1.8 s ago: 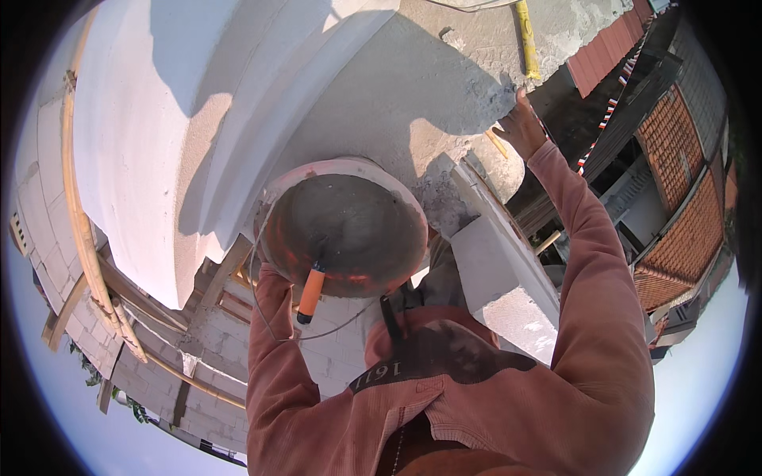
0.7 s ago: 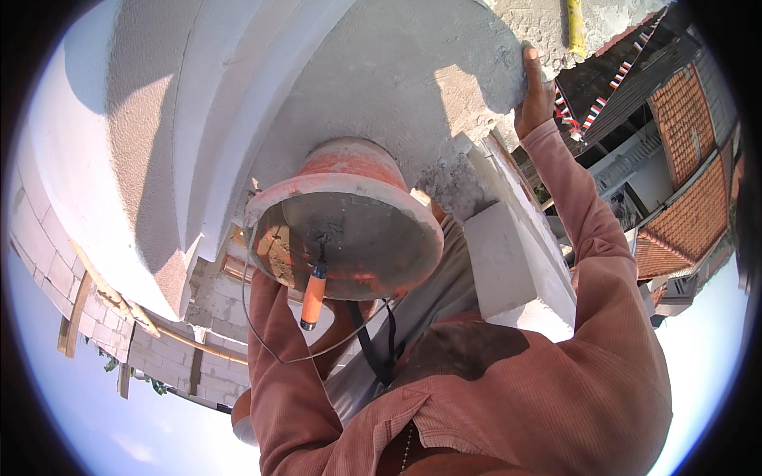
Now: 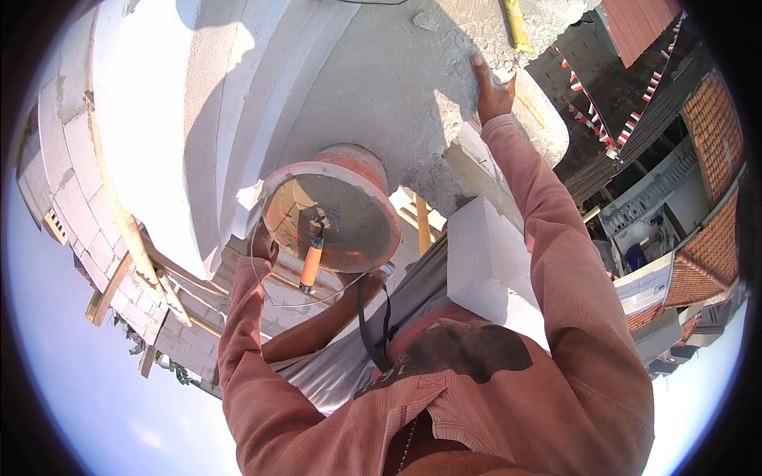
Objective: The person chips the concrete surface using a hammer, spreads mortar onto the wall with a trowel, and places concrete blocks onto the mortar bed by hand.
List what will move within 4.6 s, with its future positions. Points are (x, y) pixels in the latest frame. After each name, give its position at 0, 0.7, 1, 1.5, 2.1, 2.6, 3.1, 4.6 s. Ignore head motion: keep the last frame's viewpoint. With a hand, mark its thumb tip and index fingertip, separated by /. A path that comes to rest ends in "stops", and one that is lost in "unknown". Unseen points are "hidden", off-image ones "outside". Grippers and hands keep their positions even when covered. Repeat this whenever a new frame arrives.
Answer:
orange mortar bucket with trowel: (330, 213) (324, 289) hidden hidden hidden hidden hidden hidden
left hand: (261, 226)/(263, 220) (274, 285)/(309, 302) (116, 413)/(217, 469) unknown
right hand: (474, 62)/(509, 66) (468, 57)/(498, 51) (451, 58)/(488, 52) (458, 56)/(501, 61) (457, 68)/(505, 69) (460, 64)/(505, 68) (491, 72)/(518, 98) (449, 78)/(512, 108)

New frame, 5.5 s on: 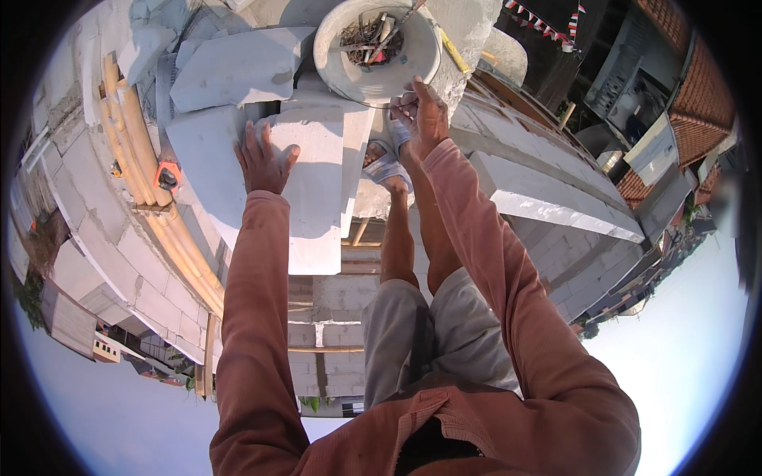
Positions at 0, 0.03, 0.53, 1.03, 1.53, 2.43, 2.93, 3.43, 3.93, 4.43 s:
white bucket of nails and tools: (377, 50) (383, 51) (404, 70) (144, 166) (123, 56) (99, 77) (99, 77) (99, 77) (99, 77) hidden
left hand: (294, 145)/(266, 123) (298, 145)/(269, 122) (298, 141)/(266, 116) (385, 237)/(376, 225) (476, 302)/(469, 294) (458, 297)/(466, 261) (488, 289)/(476, 253) (516, 221)/(511, 171) (531, 130)/(515, 122) (526, 222)/(518, 194)
right hand: (418, 79)/(410, 85) (417, 78)/(409, 84) (456, 65)/(434, 77) (86, 123)/(152, 117) (84, 38)/(98, 41) (411, 38)/(429, 38) (473, 124)/(418, 49) (214, 28)/(209, 4) (179, 152)/(175, 127) (273, 289)/(258, 270)

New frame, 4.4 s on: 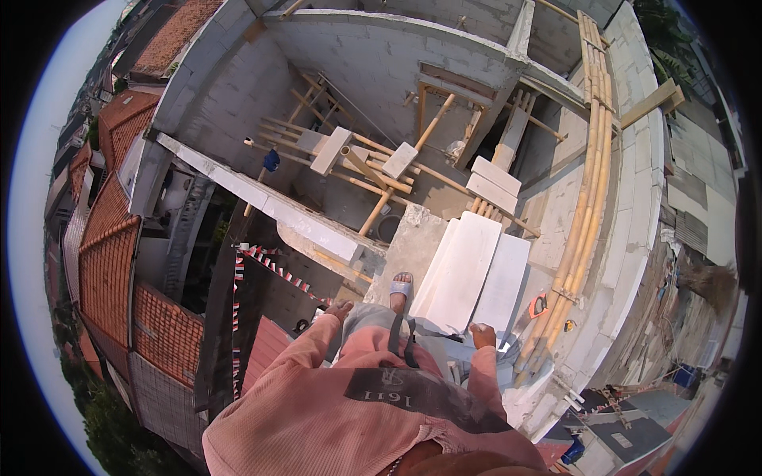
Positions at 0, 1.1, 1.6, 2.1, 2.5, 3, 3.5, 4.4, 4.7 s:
left hand: (351, 304)/(352, 304) (329, 317)/(328, 317) (336, 315)/(334, 313) (380, 323)/(376, 325) (406, 313)/(407, 320) (357, 280)/(354, 285) (350, 294)/(349, 299) (346, 298)/(346, 307) (345, 295)/(344, 303)
right hand: (469, 325)/(472, 328) (467, 282)/(472, 283) (480, 303)/(485, 306) (472, 277)/(477, 281) (481, 245)/(492, 239) (456, 250)/(467, 241) (464, 241)/(475, 236) (488, 221)/(489, 223) (452, 232)/(460, 232)

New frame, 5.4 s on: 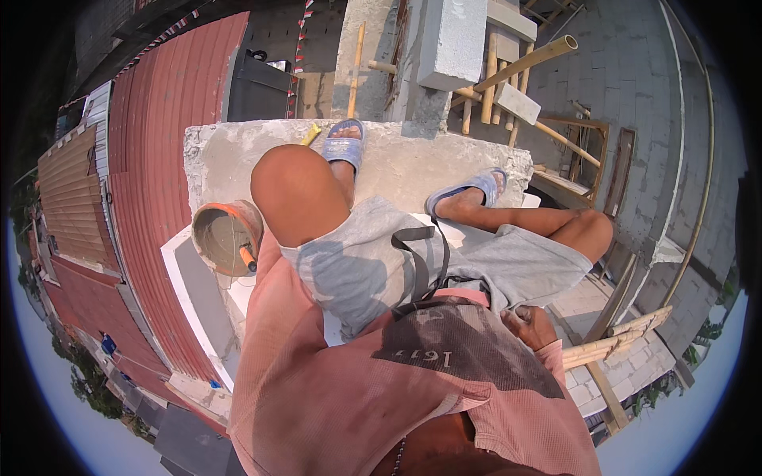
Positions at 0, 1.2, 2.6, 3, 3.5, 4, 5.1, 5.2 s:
yellow-handled claw hammer: (311, 136) (607, 147) hidden hidden hidden (491, 184) (487, 163) (486, 172)
left hand: (297, 160)/(290, 152) (585, 108)/(614, 112) (370, 1)/(347, 2) outside/(325, 1) (351, 5)/(334, 9) (343, 7)/(325, 8) (286, 29)/(275, 27) (287, 30)/(276, 30)
right hand: (505, 314)/(512, 327) (596, 148)/(592, 137) (515, 221)/(515, 233) (502, 211)/(504, 222) (487, 193)/(490, 202) (490, 202)/(491, 212) (500, 196)/(507, 197) (506, 202)/(513, 203)

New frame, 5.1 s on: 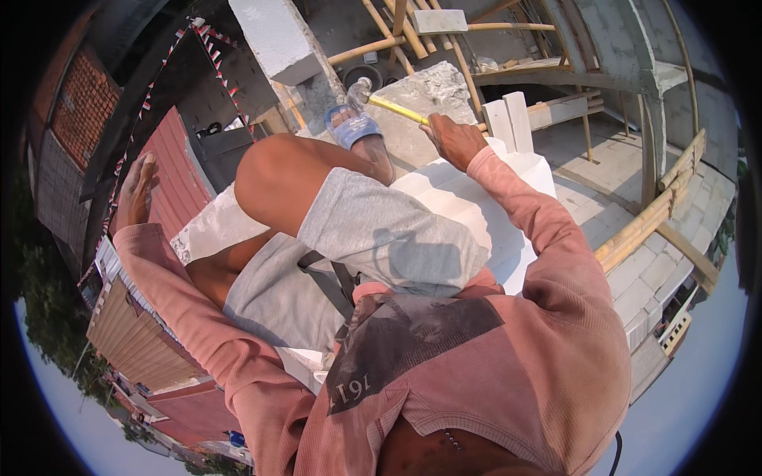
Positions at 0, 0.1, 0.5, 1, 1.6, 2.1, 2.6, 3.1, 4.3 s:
yellow-handled claw hammer: (396, 109) (403, 118) (420, 102) (467, 101) (476, 67) (485, 83) (467, 145) (458, 178) (451, 125)
left hand: (147, 160)/(150, 154) (147, 160)/(152, 155) (149, 161)/(153, 157) (150, 162)/(153, 162) (149, 192)/(153, 188) (149, 190)/(154, 186) (149, 214)/(155, 208) (144, 222)/(151, 215) (152, 218)/(156, 214)
right hand: (430, 130)/(441, 126) (442, 131)/(452, 126) (456, 118)/(468, 114) (470, 111)/(479, 108) (493, 97)/(503, 97) (492, 103)/(496, 104) (502, 138)/(499, 128) (498, 151)/(493, 146) (481, 129)/(486, 120)

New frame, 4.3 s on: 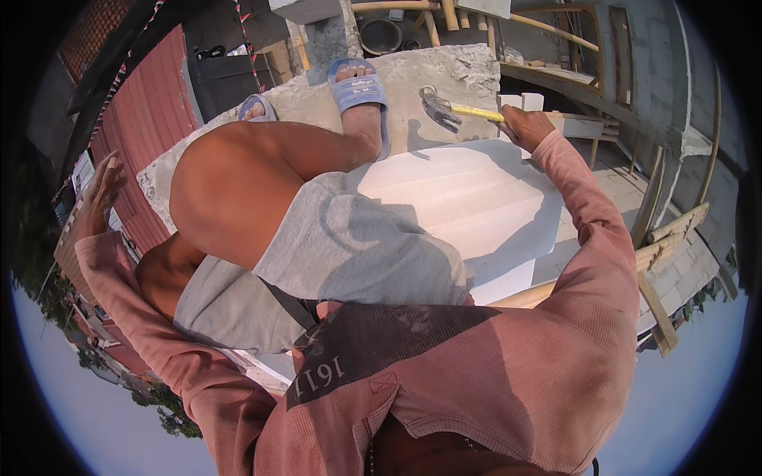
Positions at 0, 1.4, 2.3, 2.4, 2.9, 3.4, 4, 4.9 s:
yellow-handled claw hammer: (469, 112) (508, 106) (545, 94) (611, 92) (630, 95) (593, 113) (502, 81) (600, 153)
left hand: (107, 165)/(115, 156) (105, 161)/(113, 150) (107, 142)/(115, 129) (108, 143)/(115, 129) (108, 142)/(116, 123) unknown
right hand: (501, 126)/(509, 119) (518, 115)/(528, 116) (552, 97)/(548, 111) (601, 97)/(593, 110) (615, 94)/(591, 93) (567, 101)/(557, 107) (489, 90)/(472, 102) (593, 148)/(571, 140)

